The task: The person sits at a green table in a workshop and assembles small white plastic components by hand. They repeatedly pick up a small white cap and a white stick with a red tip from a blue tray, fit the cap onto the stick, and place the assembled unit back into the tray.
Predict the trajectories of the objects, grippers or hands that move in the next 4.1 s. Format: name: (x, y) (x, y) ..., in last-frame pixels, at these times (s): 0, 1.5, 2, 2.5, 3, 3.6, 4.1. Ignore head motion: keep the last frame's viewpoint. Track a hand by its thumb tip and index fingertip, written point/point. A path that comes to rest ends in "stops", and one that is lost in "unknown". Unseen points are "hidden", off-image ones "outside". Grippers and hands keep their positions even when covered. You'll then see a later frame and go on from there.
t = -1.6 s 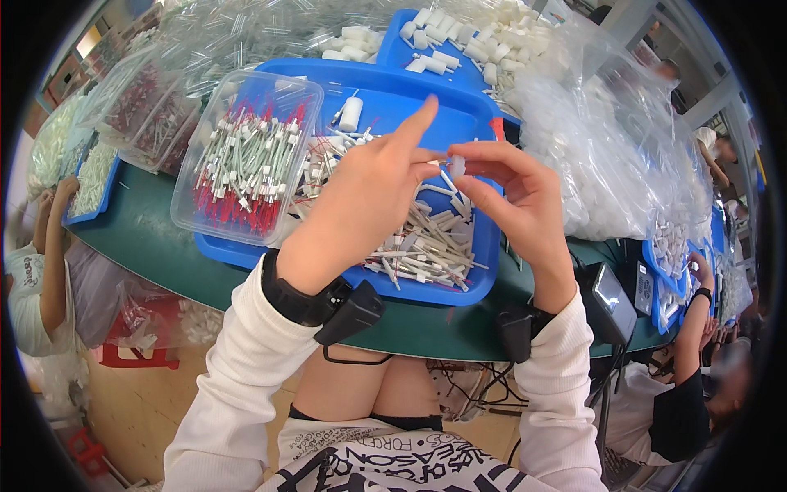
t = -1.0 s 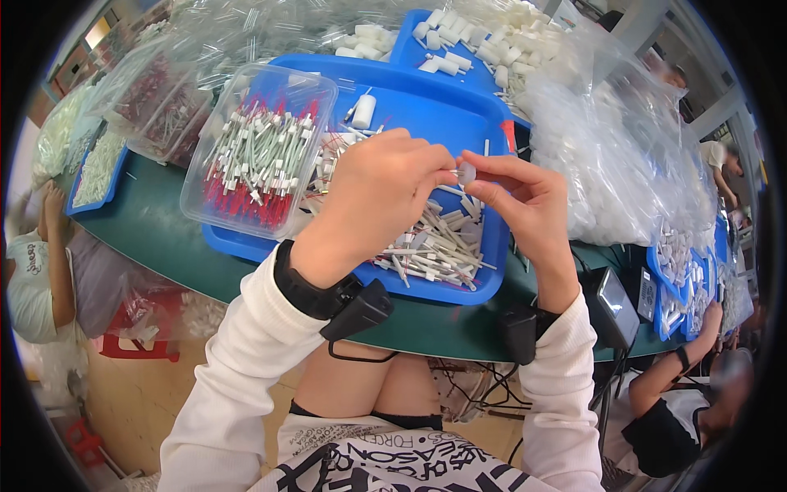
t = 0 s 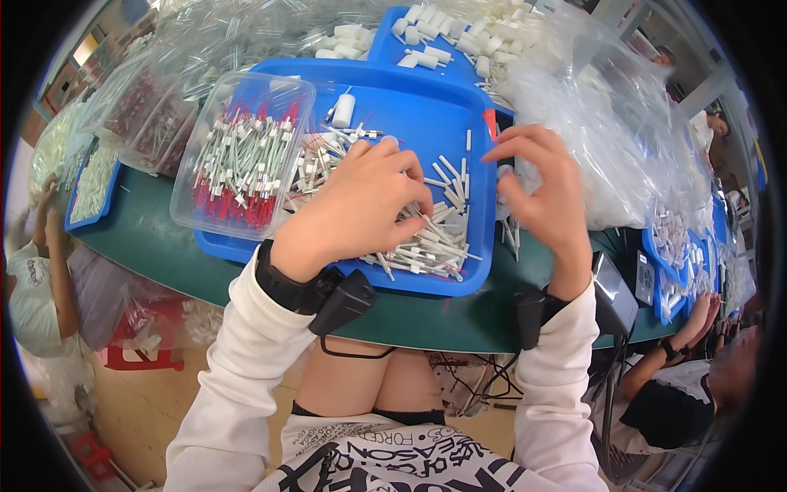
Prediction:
small white round cap: hidden (418, 145) (417, 151) (450, 135) (474, 144) (483, 140) (462, 146)
left hand: (420, 220)/(419, 211) (358, 149)/(360, 142) (324, 122)/(335, 119) (379, 145)/(384, 146) (442, 167)/(447, 161) (431, 158)/(436, 161) (440, 172)/(441, 173)
right hand: (508, 184)/(497, 169) (418, 163)/(437, 139) (415, 165)/(431, 146) (449, 151)/(457, 128) (476, 154)/(464, 118) (476, 154)/(481, 131) (473, 153)/(452, 130)

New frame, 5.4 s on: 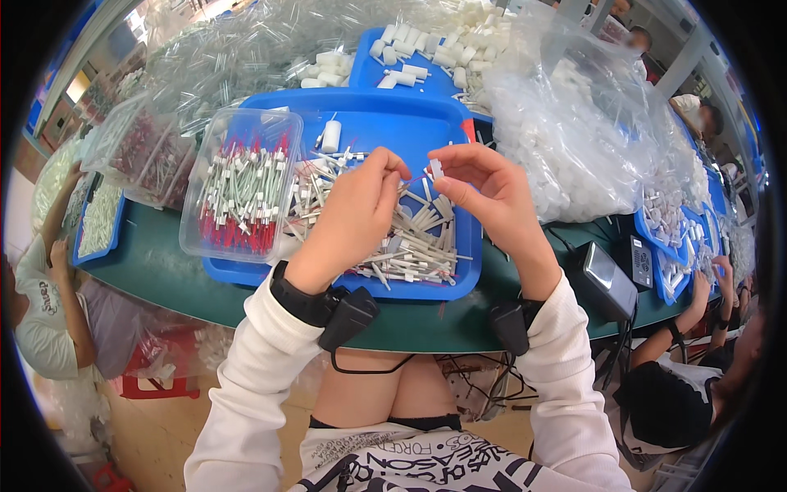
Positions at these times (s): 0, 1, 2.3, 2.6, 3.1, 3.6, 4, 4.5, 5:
white stick with red tip: (413, 193) (419, 175) hidden hidden hidden hidden hidden hidden hidden
small white round cap: hidden hidden hidden hidden (388, 183) (431, 150) (434, 146) (447, 134) (433, 175)
white stick with red tip: hidden hidden hidden hidden hidden (375, 151) (381, 150) (408, 143) (408, 163)
left hand: (399, 176)/(404, 172) (406, 177)/(410, 175) (395, 205)/(396, 194) (399, 217)/(400, 206) (368, 149)/(361, 137) (339, 167)/(332, 138) (377, 175)/(373, 167) (391, 139)/(392, 141) (400, 149)/(403, 138)
right hand: (438, 186)/(435, 159) (440, 186)/(436, 162) (518, 174)/(503, 153) (495, 164)/(484, 143) (391, 189)/(391, 172) (428, 160)/(436, 144) (432, 154)/(441, 141) (457, 130)/(438, 124) (443, 169)/(425, 170)

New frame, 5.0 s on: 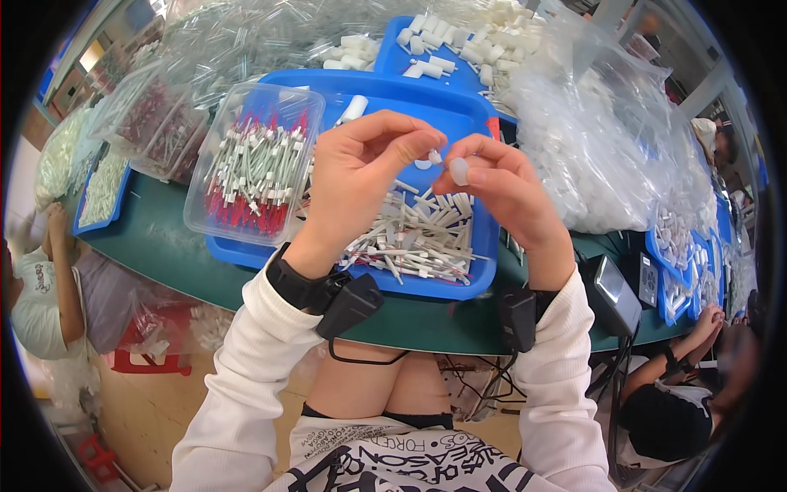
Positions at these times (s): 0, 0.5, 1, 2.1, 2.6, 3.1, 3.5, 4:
small white round cap: (459, 171) (481, 145) (455, 144) (441, 163) (445, 163) (446, 167) (450, 158) (444, 163)
white stick with red tip: (434, 156) (427, 173) (439, 150) hidden hidden hidden (434, 158) (433, 162)
left hand: (429, 140)/(432, 129) (424, 148)/(431, 140) (427, 149)/(436, 151) (424, 167)/(426, 158) (426, 169)/(428, 162) (424, 172)/(436, 159) (416, 160)/(426, 144) (413, 163)/(422, 158)
right hand: (470, 166)/(450, 165) (486, 157)/(473, 130) (459, 164)/(453, 128) (448, 177)/(443, 148) (450, 181)/(443, 149) (452, 180)/(443, 149) (454, 175)/(449, 143) (451, 179)/(442, 150)

